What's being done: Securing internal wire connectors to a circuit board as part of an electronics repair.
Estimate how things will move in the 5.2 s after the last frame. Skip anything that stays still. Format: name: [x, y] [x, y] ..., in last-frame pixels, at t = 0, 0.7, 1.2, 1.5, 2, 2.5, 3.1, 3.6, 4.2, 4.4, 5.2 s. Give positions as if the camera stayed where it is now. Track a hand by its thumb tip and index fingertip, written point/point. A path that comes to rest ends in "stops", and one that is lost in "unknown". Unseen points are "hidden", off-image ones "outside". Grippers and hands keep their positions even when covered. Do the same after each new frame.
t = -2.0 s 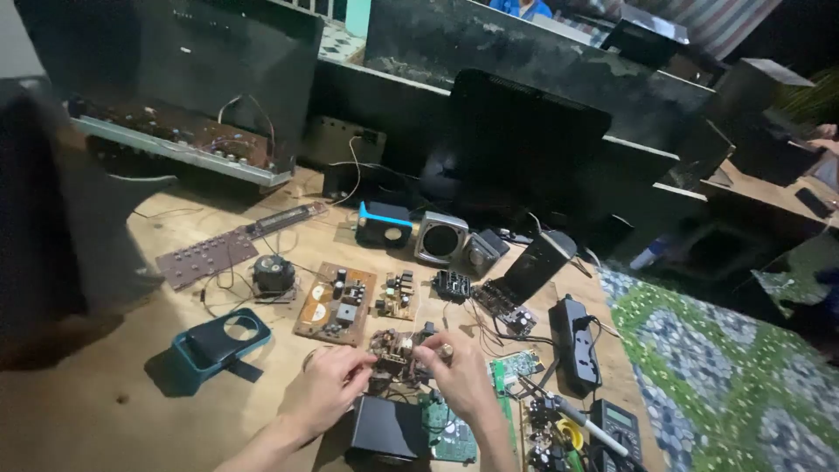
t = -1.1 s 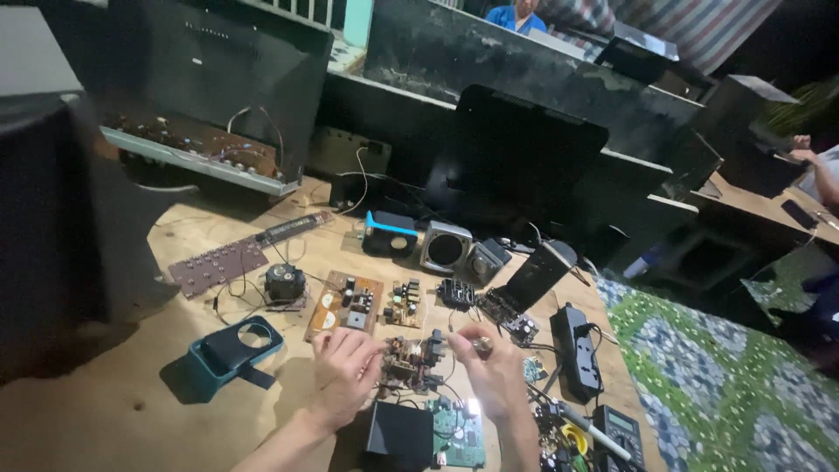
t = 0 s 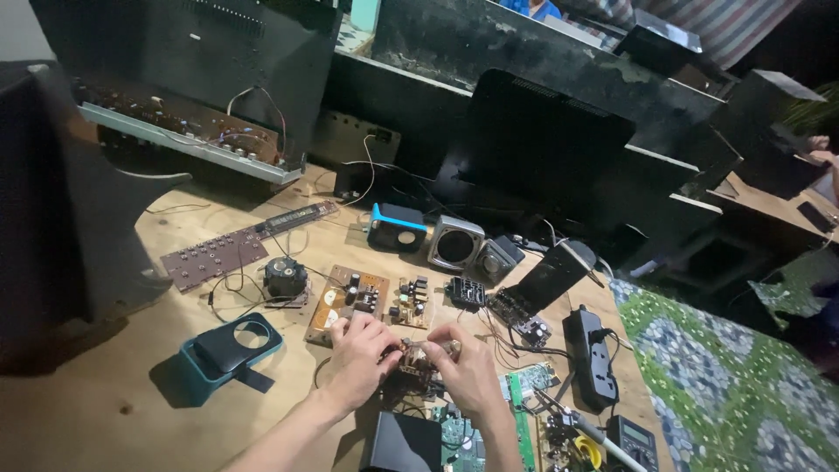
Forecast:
thin metal screwdriver: [438, 347] [434, 350] [432, 348] [433, 348] [433, 348] [432, 348] [434, 347] [433, 347] [432, 346] [433, 347] [466, 344]
right hand: [425, 343]/[425, 347] [423, 347]/[420, 349] [423, 347]/[422, 350] [423, 346]/[423, 348] [419, 345]/[422, 349] [420, 346]/[421, 346] [423, 344]/[425, 349] [422, 344]/[424, 348] [421, 346]/[421, 344] [422, 346]/[424, 348] [453, 337]/[457, 348]

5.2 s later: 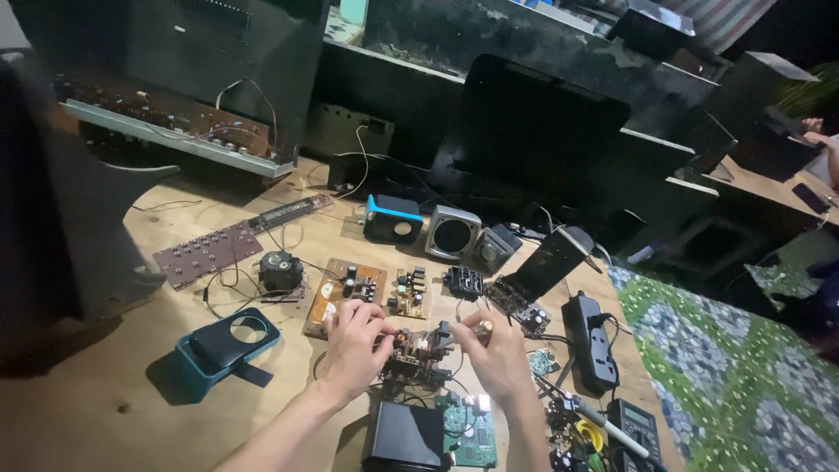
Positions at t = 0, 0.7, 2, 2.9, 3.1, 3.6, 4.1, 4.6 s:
thin metal screwdriver: [465, 332] [454, 332] [456, 333] [452, 331] [446, 333] [439, 335] [440, 335] [446, 334]
right hand: [452, 325]/[456, 336] [442, 329]/[448, 335] [444, 328]/[450, 336] [440, 329]/[450, 339] [434, 330]/[438, 344] [427, 334]/[433, 346] [430, 333]/[437, 346] [433, 329]/[437, 342]

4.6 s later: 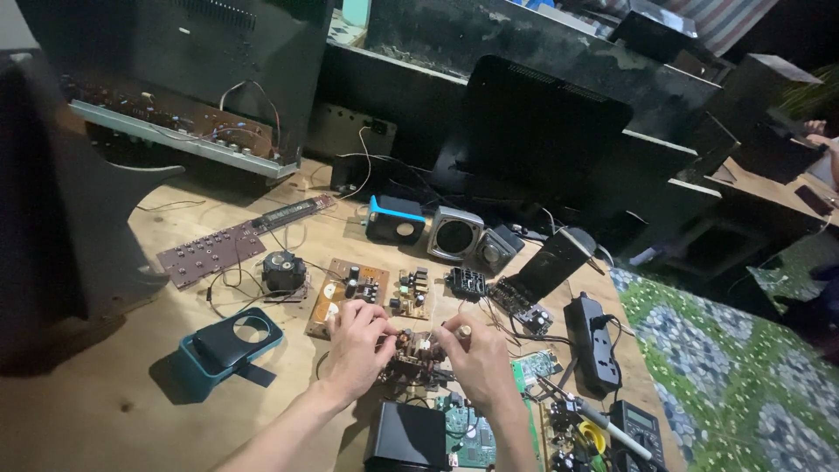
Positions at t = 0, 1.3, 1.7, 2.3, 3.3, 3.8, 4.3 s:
thin metal screwdriver: [448, 334] [448, 334] [449, 333] [440, 334] [443, 334] [442, 334] [431, 334]
right hand: [436, 329]/[440, 343] [433, 329]/[436, 341] [438, 330]/[444, 343] [428, 332]/[434, 343] [432, 331]/[433, 343] [430, 330]/[437, 343] [420, 335]/[430, 344]

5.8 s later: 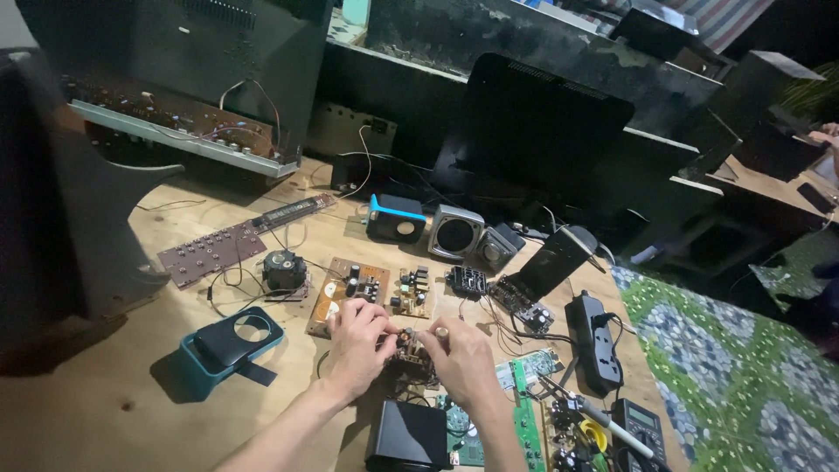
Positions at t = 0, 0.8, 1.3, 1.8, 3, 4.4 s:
thin metal screwdriver: [431, 333] [444, 332] [447, 332] [448, 332] [446, 332] [438, 334]
right hand: [419, 334]/[430, 345] [434, 330]/[438, 341] [437, 327]/[439, 340] [436, 326]/[440, 342] [432, 329]/[434, 340] [425, 334]/[432, 346]

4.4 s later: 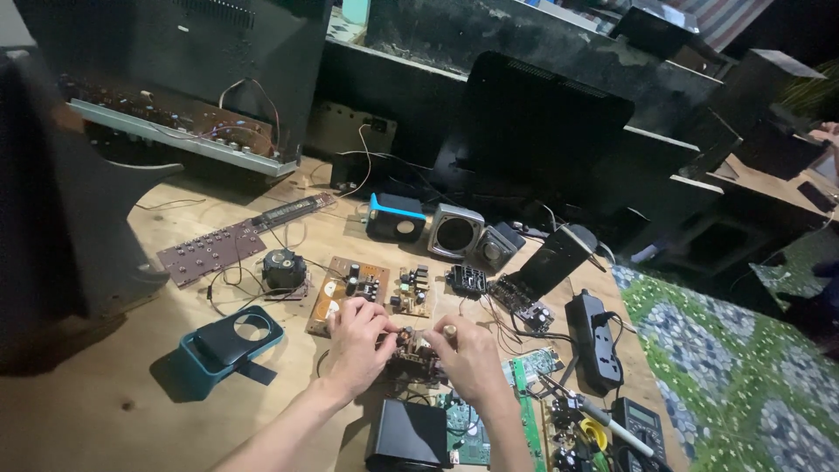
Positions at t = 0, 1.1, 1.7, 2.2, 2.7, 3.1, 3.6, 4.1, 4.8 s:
thin metal screwdriver: [438, 333] [447, 330] [454, 330] [486, 341] [471, 373] stops
left hand: [392, 333]/[394, 332] [392, 335]/[395, 332] [392, 334]/[393, 331] [394, 334]/[395, 332] [412, 350]/[407, 355] [415, 364]/[407, 358] [406, 357]/[403, 359] [407, 374]/[401, 377] [419, 383]/[411, 377]
right hand: [425, 333]/[432, 345] [436, 325]/[442, 339] [440, 324]/[444, 337] [477, 332]/[468, 340] [490, 359]/[476, 368] stops

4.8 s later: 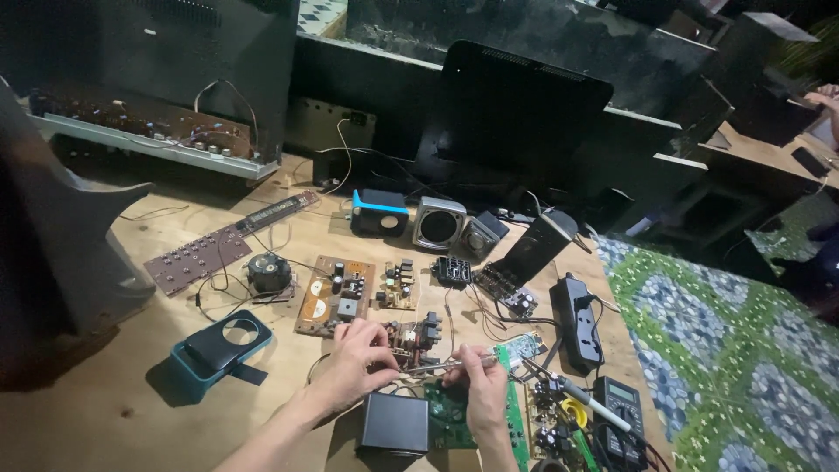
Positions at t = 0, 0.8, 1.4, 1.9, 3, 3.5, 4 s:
left hand: [402, 378]/[395, 372] [405, 379]/[398, 372] [402, 373]/[395, 371] [402, 372]/[396, 373] [453, 400]/[496, 391] unknown

